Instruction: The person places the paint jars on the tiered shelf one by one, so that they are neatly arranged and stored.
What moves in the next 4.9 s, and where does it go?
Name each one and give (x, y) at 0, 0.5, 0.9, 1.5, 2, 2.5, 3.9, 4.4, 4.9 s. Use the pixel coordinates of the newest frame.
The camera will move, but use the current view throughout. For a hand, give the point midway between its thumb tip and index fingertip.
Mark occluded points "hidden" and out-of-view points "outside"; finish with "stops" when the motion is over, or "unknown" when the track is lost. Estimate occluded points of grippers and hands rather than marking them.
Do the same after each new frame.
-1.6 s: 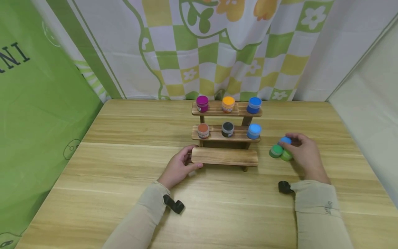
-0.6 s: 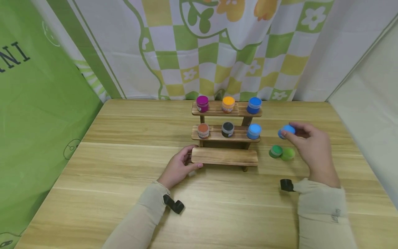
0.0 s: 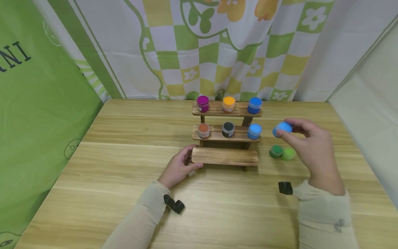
light blue paint jar: (282, 130) (268, 133) (250, 140) (224, 149) (214, 155) (211, 155) (207, 152) stops
right hand: (282, 126) (265, 132) (250, 139) (224, 147) (213, 153) (211, 154) (216, 152) (232, 154) (246, 155)

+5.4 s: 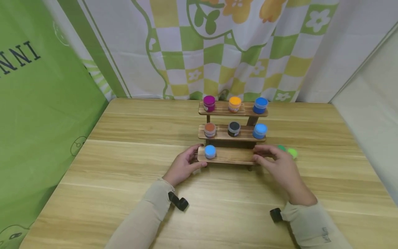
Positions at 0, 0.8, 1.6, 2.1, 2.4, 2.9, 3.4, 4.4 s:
lime green paint jar: (292, 154) (292, 154) (292, 154) (292, 154) (291, 153) (294, 152) (296, 150) (279, 148)
right hand: (256, 151) (278, 144) (291, 144) (290, 149) (291, 151) (294, 150) (296, 148) (279, 146)

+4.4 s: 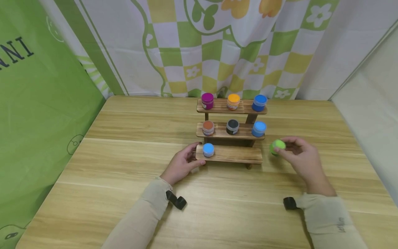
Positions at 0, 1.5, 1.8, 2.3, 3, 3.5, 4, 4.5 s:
lime green paint jar: (278, 147) (251, 151) (249, 151) (243, 152) (234, 150) stops
right hand: (279, 145) (252, 151) (251, 151) (245, 151) (235, 149) (234, 150) (235, 150) (245, 152)

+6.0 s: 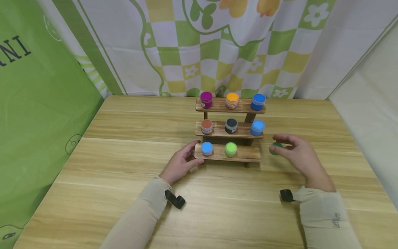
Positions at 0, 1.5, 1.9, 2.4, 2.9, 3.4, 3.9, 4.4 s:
dark green paint jar: (276, 148) (276, 148) (275, 148) (270, 150) (265, 150) (261, 151) (257, 151) (256, 151)
right hand: (273, 141) (276, 143) (275, 143) (272, 146) (268, 149) (261, 150) (256, 150) (255, 150)

